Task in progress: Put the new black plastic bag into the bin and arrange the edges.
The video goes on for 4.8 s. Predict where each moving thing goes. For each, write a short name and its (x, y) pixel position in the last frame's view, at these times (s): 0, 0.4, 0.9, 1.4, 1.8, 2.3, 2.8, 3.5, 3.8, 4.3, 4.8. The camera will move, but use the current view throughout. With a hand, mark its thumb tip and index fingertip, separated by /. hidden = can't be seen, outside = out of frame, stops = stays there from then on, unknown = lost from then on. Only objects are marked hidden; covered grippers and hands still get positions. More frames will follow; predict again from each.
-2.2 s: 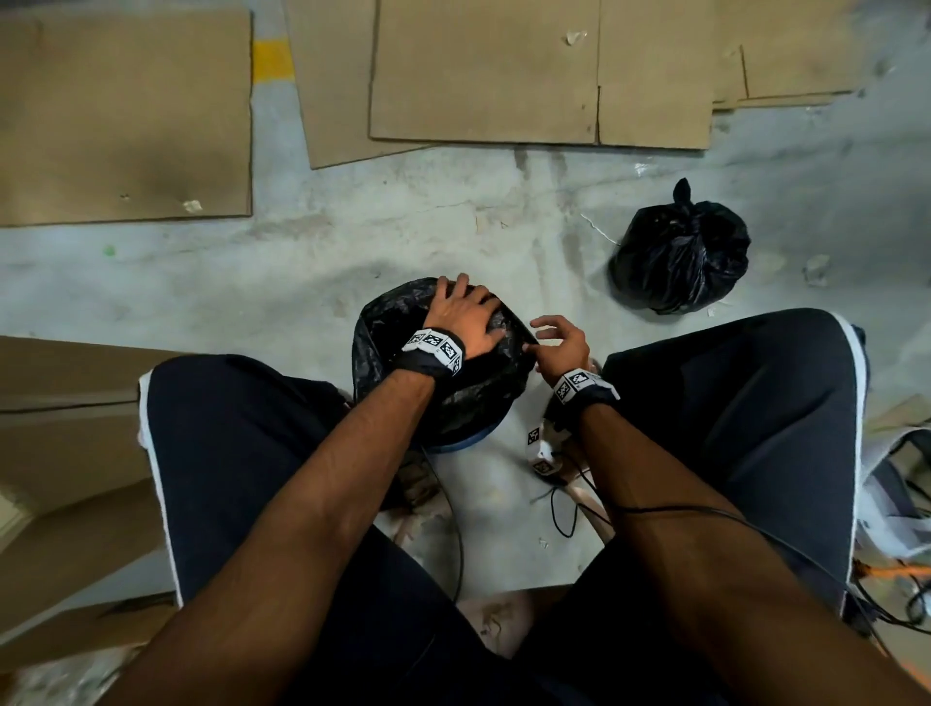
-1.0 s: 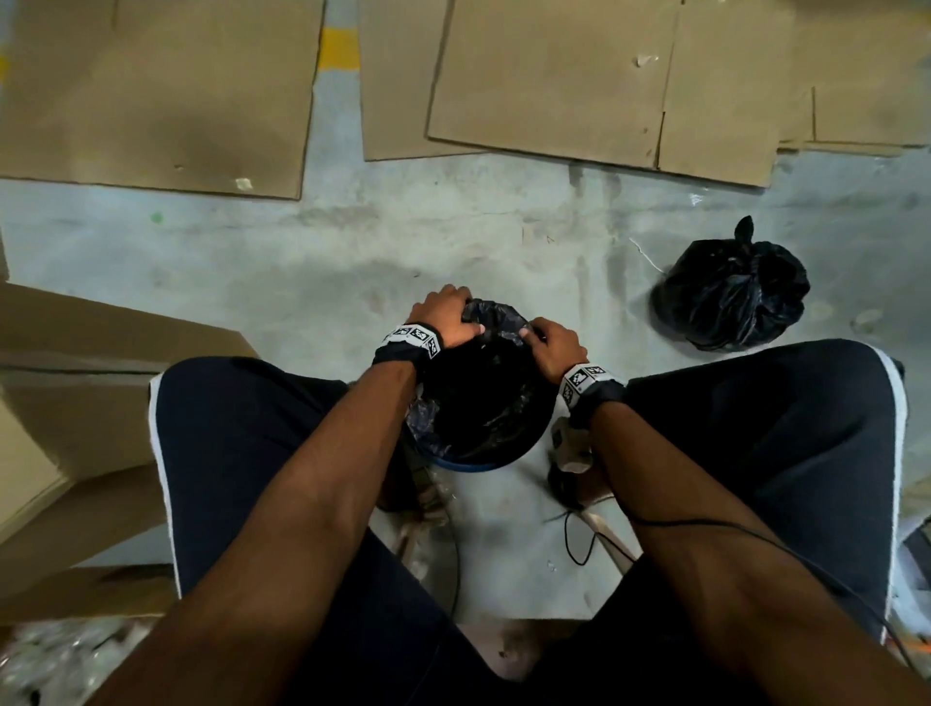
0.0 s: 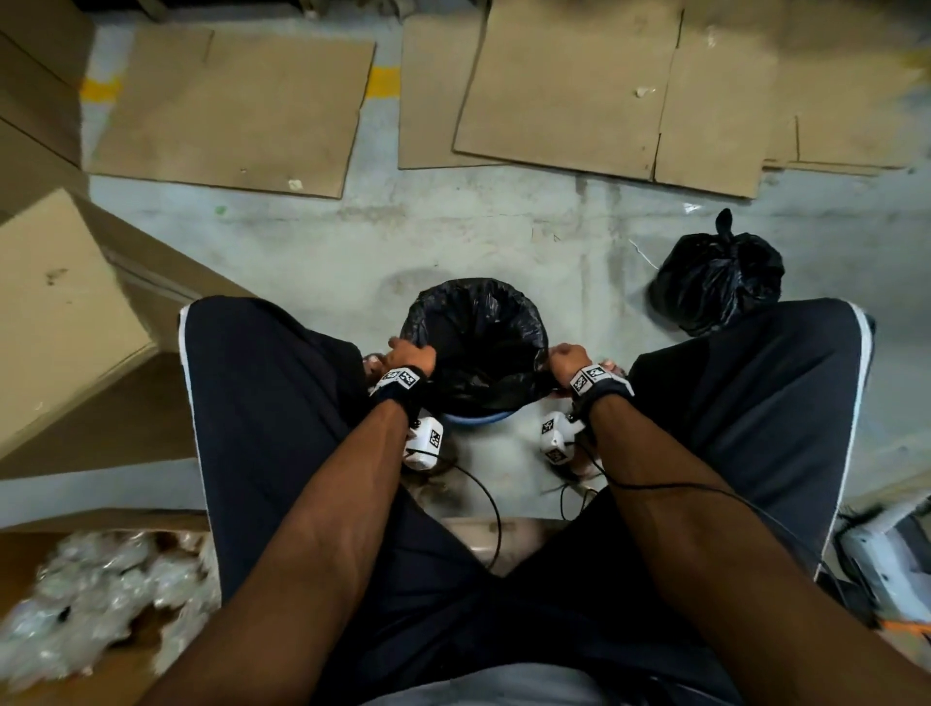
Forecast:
black plastic bin liner: (476, 346) (497, 310) (496, 276) (502, 290) (504, 282) (499, 289) (497, 288) (494, 287) (506, 306) (497, 301) (506, 300)
round blue bin: (476, 352) (492, 313) (491, 278) (497, 290) (496, 289) (495, 293) (495, 287) (493, 287) (499, 307) (497, 304) (505, 302)
left hand: (425, 353)/(390, 344) (429, 331)/(425, 307) (440, 285)/(429, 289) (431, 320)/(409, 304) (505, 356)/(511, 340) (457, 354)/(445, 338) (442, 342)/(428, 339) (441, 340)/(445, 338) (450, 344)/(429, 339) (429, 339)/(431, 349) (429, 335)/(432, 331)
right hand: (545, 366)/(537, 366) (559, 353)/(561, 343) (537, 334)/(546, 321) (533, 357)/(540, 356) (504, 364)/(518, 351) (491, 366)/(523, 333) (504, 364)/(527, 325) (491, 361)/(485, 342) (514, 375)/(503, 358) (461, 382)/(465, 350) (488, 378)/(482, 353)

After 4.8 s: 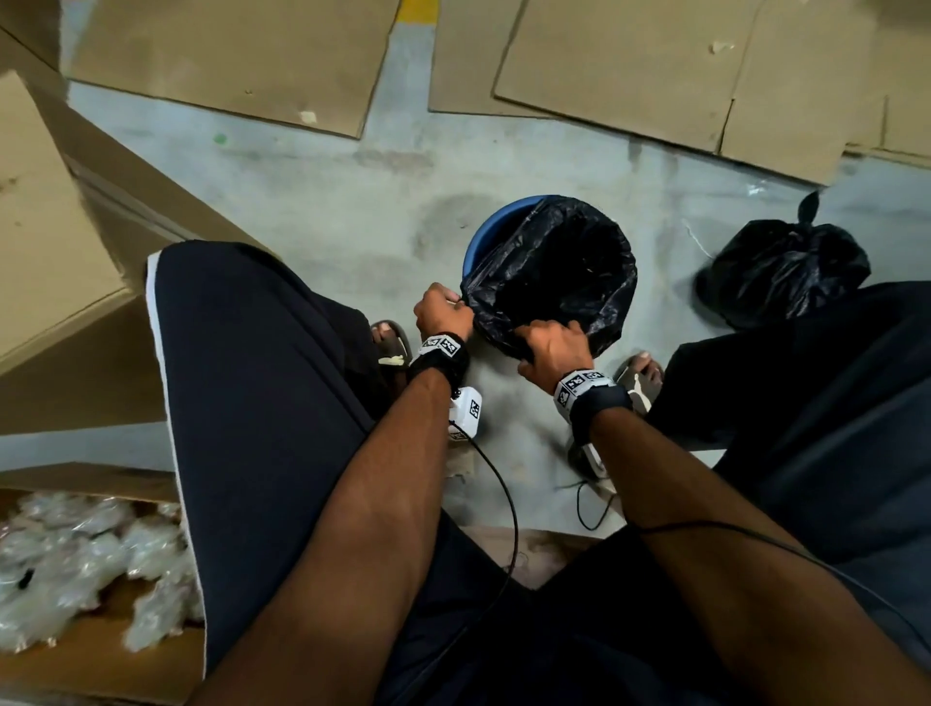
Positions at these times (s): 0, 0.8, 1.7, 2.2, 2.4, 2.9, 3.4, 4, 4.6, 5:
black plastic bin liner: (553, 275) (563, 272) stops
round blue bin: (548, 277) (559, 275) (570, 280) stops
left hand: (458, 307)/(461, 303) (469, 288)/(470, 283) (480, 323)/(484, 319) (484, 329)/(483, 329) (488, 349)/(495, 347) (501, 297)/(491, 301) (498, 294)/(488, 296) (480, 320)/(482, 314) (485, 328)/(487, 321) (502, 346)/(504, 336)
right hand: (522, 363)/(517, 334) (521, 354)/(523, 336) (524, 358)/(527, 331) (536, 361)/(527, 343) (559, 371)/(547, 354) (515, 356)/(531, 326) (522, 357)/(523, 331) (533, 364)/(532, 336) (618, 350)/(640, 362) (605, 357)/(600, 357)

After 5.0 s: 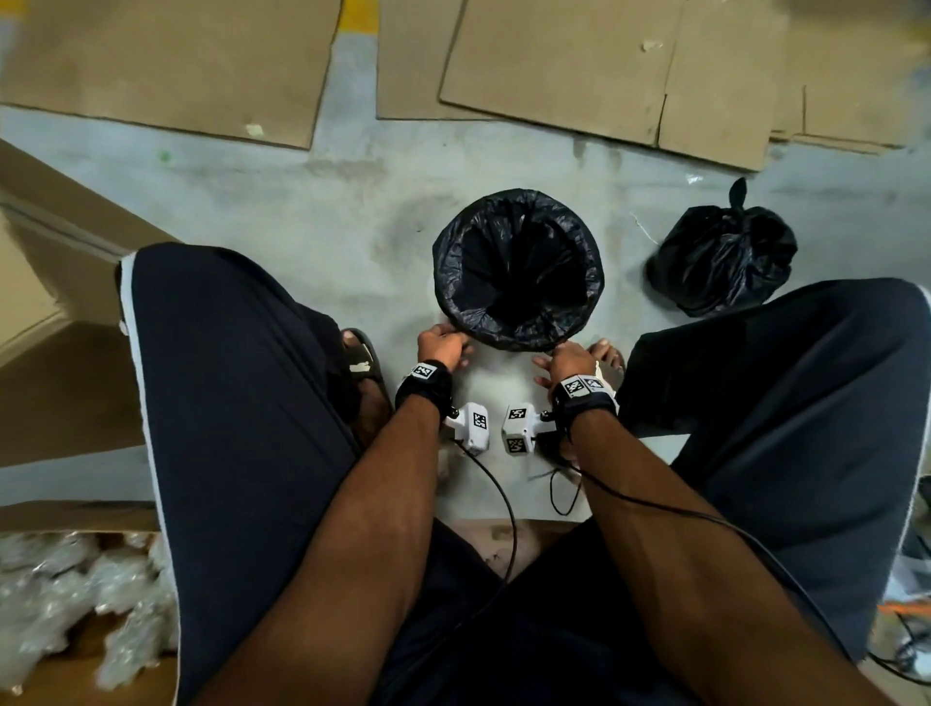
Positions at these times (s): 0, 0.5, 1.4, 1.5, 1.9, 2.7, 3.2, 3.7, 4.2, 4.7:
black plastic bin liner: (518, 269) (517, 274) (518, 275) (518, 273) (515, 278) (500, 301) (506, 309) (506, 304) (492, 307) (488, 303)
round blue bin: (518, 272) (517, 276) (519, 277) (518, 276) (515, 281) (500, 302) (506, 310) (506, 305) (492, 308) (488, 306)
left hand: (463, 344)/(463, 334) (448, 337)/(451, 331) (438, 308)/(445, 302) (433, 300)/(435, 297) (444, 288)/(437, 293) (445, 241)/(442, 245) (442, 240)/(443, 247) (479, 242)/(474, 233) (446, 255)/(442, 241) (435, 256)/(426, 249)
right hand: (560, 347)/(557, 347) (550, 355)/(542, 352) (472, 346)/(477, 331) (469, 345)/(474, 332) (483, 326)/(475, 326) (490, 205)/(502, 217) (518, 236)/(528, 243) (538, 227)/(541, 243) (547, 252)/(549, 276) (558, 273)/(558, 282)

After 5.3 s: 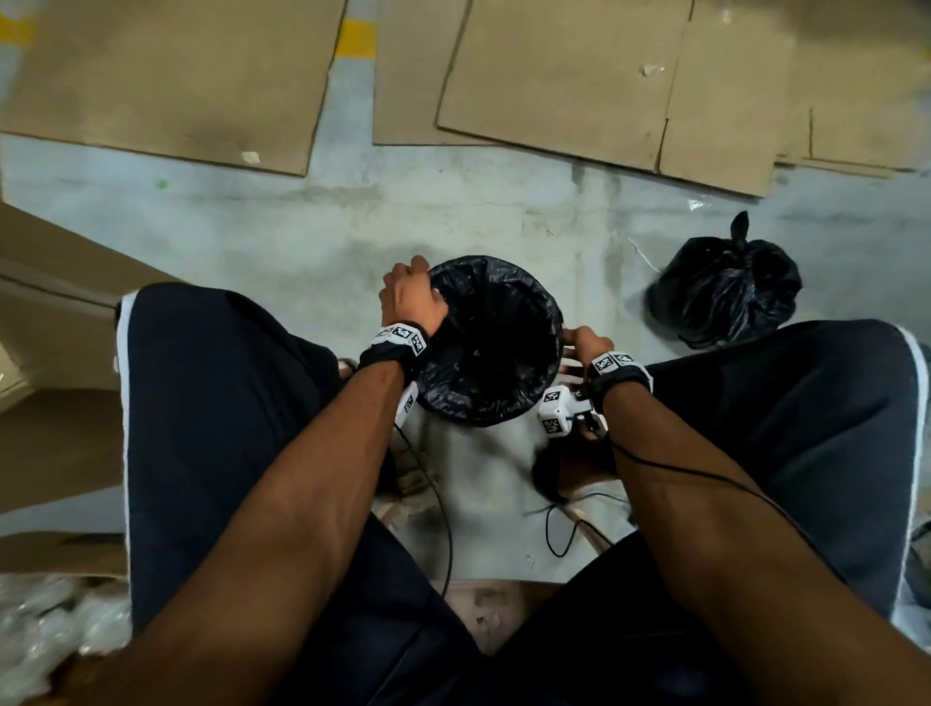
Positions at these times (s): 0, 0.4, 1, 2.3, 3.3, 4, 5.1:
black plastic bin liner: (484, 341) (482, 337) (479, 338) (484, 370) (482, 359) (482, 334) (480, 335)
round blue bin: (484, 342) (480, 341) (479, 344) (483, 374) (482, 365) (482, 339) (481, 335)
left hand: (433, 296)/(423, 272) (520, 389)/(522, 375) (505, 429)/(520, 412) (504, 297)/(500, 288) (479, 275)/(455, 298) (445, 257)/(434, 277) (407, 353)/(403, 365)
right hand: (567, 338)/(553, 343) (567, 364)/(563, 372) (576, 344)/(568, 358) (519, 295)/(522, 308) (500, 275)/(506, 288) (522, 258)/(529, 272) (563, 345)/(573, 337)

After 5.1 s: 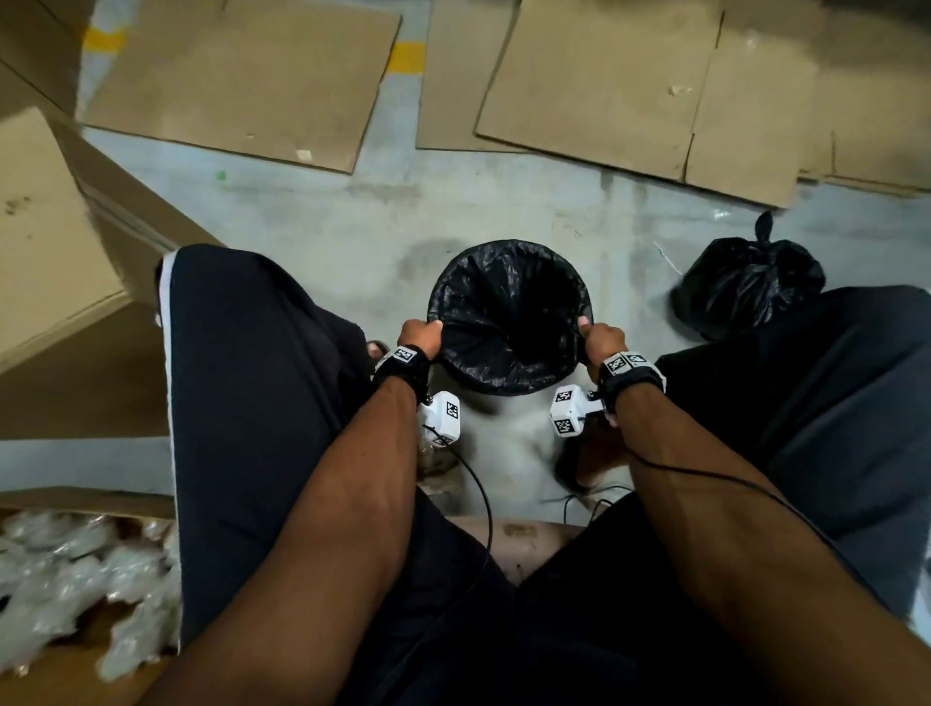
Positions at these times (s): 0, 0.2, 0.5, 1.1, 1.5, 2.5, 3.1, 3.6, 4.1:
black plastic bin liner: (511, 316) (510, 298) (505, 293) stops
round blue bin: (511, 319) (510, 301) (504, 296) stops
left hand: (439, 332)/(433, 346) (440, 311)/(440, 322) (448, 313)/(445, 326) (474, 340)/(464, 353) (475, 352)/(474, 346) (461, 342)/(461, 333) (467, 309)/(487, 304) (485, 319)/(483, 306) (491, 297)/(483, 288)
right hand: (591, 325)/(600, 320) (579, 312)/(571, 316) (570, 324)/(560, 332) (519, 349)/(523, 352) (522, 346)/(519, 350) (546, 336)/(553, 352) (491, 353)/(487, 351) (515, 303)/(515, 281) (520, 294)/(516, 279)

